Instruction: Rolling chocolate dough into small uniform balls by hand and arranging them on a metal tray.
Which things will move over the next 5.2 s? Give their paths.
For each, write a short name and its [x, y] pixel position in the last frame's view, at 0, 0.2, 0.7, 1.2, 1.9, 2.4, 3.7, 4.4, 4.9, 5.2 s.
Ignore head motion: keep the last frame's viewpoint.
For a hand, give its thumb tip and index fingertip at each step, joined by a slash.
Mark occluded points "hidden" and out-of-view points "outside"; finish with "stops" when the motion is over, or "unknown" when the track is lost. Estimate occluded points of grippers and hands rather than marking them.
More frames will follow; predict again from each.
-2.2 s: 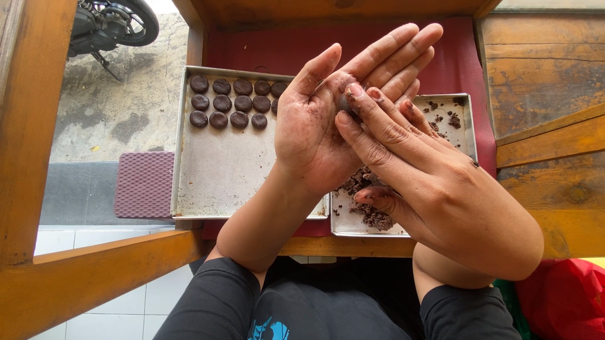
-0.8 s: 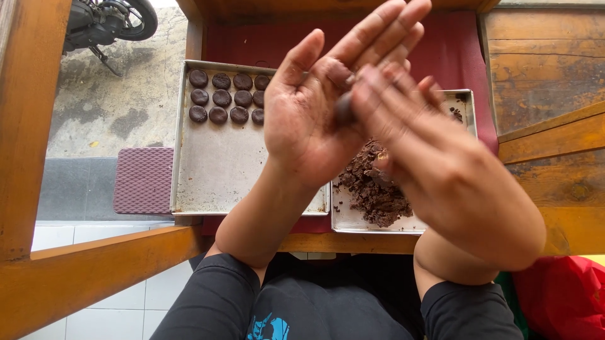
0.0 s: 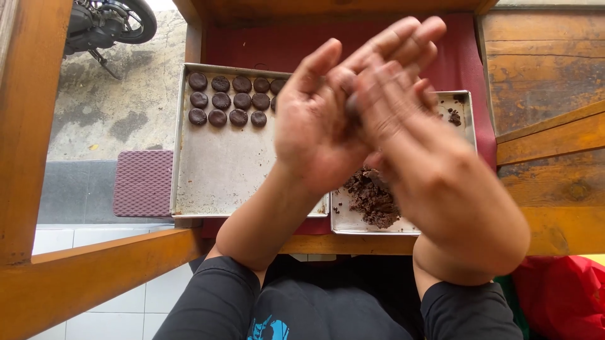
smooth chocolate dough ball: [354, 105] [350, 120] [348, 119] [346, 124] [345, 124] [347, 118] [342, 117] [371, 103] [345, 113] [344, 113]
left hand: [336, 43]/[413, 22] [346, 43]/[423, 24] [353, 44]/[423, 17] [354, 38]/[429, 10] [347, 40]/[424, 8] [340, 33]/[423, 9] [324, 30]/outside [353, 44]/[423, 20] [343, 36]/[422, 1] [340, 32]/[422, 1]
right hand: [377, 155]/[359, 93] [368, 192]/[366, 104] [359, 184]/[338, 114] [373, 188]/[352, 112] [369, 206]/[345, 114] [361, 203]/[335, 121] [355, 206]/[335, 111] [362, 106]/[368, 99] [346, 167]/[326, 102] [373, 188]/[346, 98]

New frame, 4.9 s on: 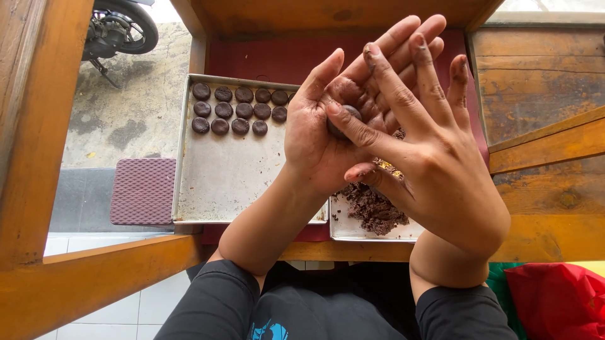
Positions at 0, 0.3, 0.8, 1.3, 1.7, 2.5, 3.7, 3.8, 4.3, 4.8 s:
smooth chocolate dough ball: [344, 122] [343, 122] [337, 127] [338, 123] [337, 124] [339, 123] [339, 120] [339, 120] [348, 131] [358, 144]
left hand: [342, 52]/[414, 21] [339, 48]/[414, 21] [328, 48]/[412, 19] [319, 45]/[406, 14] [321, 42]/[408, 14] [325, 43]/[410, 15] [314, 41]/[405, 13] [315, 40]/[405, 13] [333, 45]/[420, 17] [342, 50]/[418, 24]
right hand: [345, 173]/[326, 112] [370, 192]/[345, 108] [358, 205]/[337, 113] [354, 212]/[335, 118] [354, 212]/[336, 114] [351, 195]/[337, 105] [344, 210]/[327, 119] [343, 209]/[324, 117] [370, 133]/[352, 96] [370, 133]/[369, 134]

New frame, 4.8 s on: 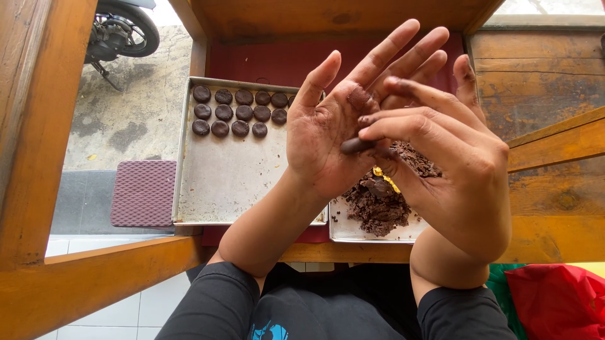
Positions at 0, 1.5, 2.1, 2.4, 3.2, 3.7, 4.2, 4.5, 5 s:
smooth chocolate dough ball: [356, 145] [345, 154] [315, 140] [315, 138] [320, 132] stops
left hand: [340, 54]/[416, 27] [323, 49]/[398, 16] [81, 126]/[68, 46] [85, 129]/[73, 48] [137, 105]/[141, 28] [142, 103]/[143, 36] [135, 102]/[135, 38] [138, 99]/[141, 38] [142, 98]/[146, 40]
right hand: [368, 135]/[368, 136] [349, 150]/[348, 143] [327, 135]/[317, 140] [337, 133]/[319, 138] [402, 140]/[390, 123] [405, 163]/[382, 155] [408, 155]/[400, 144] [433, 136]/[427, 122] [424, 140]/[424, 130]

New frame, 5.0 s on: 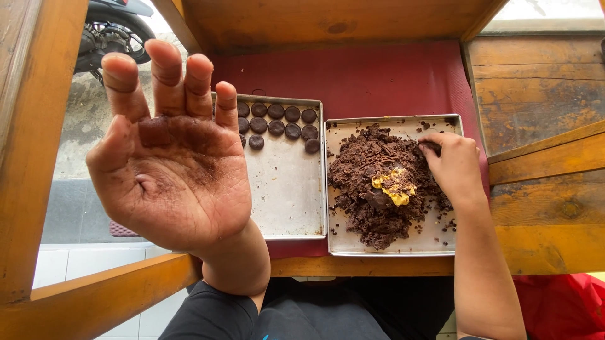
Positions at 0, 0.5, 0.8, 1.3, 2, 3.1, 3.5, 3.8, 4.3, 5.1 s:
rough chocolate dough lump: hidden hidden hidden [414, 203] [426, 167] [371, 149] [362, 142] [350, 141] [354, 162] [353, 163]
left hand: [121, 126]/[123, 68] [121, 126]/[123, 68] [118, 126]/[120, 66] [101, 125]/[101, 67] [310, 90]/[325, 53] [375, 83]/[406, 71] [358, 81]/[384, 69] [341, 73]/[378, 61] [351, 91]/[409, 66] [343, 93]/[402, 61]
right hand: [420, 149]/[420, 139] [418, 153]/[414, 138] [424, 150]/[422, 137] [418, 213]/[405, 184] [436, 186]/[427, 152] [374, 146]/[371, 135] [431, 137]/[422, 120] [440, 146]/[423, 120] [371, 166]/[351, 158] [371, 165]/[345, 152]

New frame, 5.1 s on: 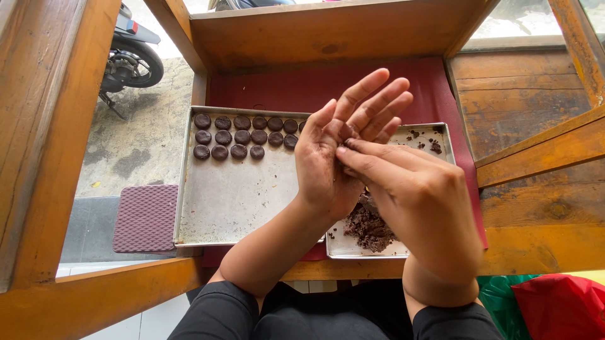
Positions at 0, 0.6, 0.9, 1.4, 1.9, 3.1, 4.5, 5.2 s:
rough chocolate dough lump: [345, 162] [350, 159] [356, 165] [352, 166] [352, 167] [350, 158] [351, 145] [350, 142]
left hand: [334, 102]/[384, 74] [355, 95]/[416, 83] [360, 102]/[425, 91] [351, 97]/[409, 84] [347, 96]/[402, 79] [364, 103]/[396, 82] [336, 95]/[393, 76] [334, 95]/[394, 81]
right hand: [361, 163]/[337, 152] [367, 161]/[346, 155] [376, 166]/[350, 156] [363, 167]/[347, 159] [371, 168]/[351, 163] [362, 165]/[342, 136] [370, 178]/[345, 127] [378, 178]/[352, 127]

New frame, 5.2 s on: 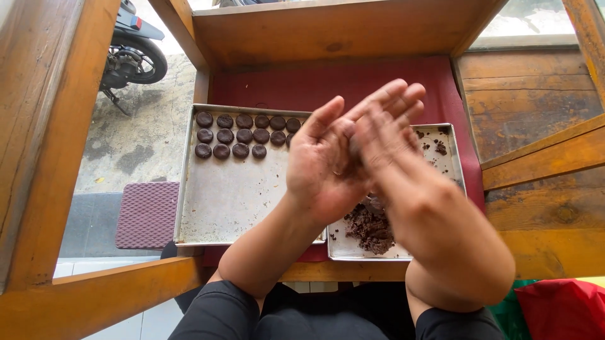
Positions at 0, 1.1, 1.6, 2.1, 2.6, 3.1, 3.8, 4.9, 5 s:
rough chocolate dough lump: [354, 145] hidden [346, 148] [343, 149] [341, 151] [413, 135] [397, 134] [389, 125] [389, 124]
left hand: [338, 97]/[400, 83] [351, 103]/[411, 91] [334, 97]/[392, 77] [350, 105]/[412, 92] [326, 94]/[388, 76] [362, 121]/[383, 75] [393, 145]/[400, 118] [379, 129]/[394, 98] [378, 128]/[393, 100]
right hand: [383, 183]/[357, 131] [387, 204]/[332, 165] [393, 194]/[348, 150] [376, 198]/[336, 153] [377, 210]/[333, 171] [402, 149]/[434, 104] [391, 136]/[401, 125] [418, 140]/[425, 115] [417, 138]/[422, 114]

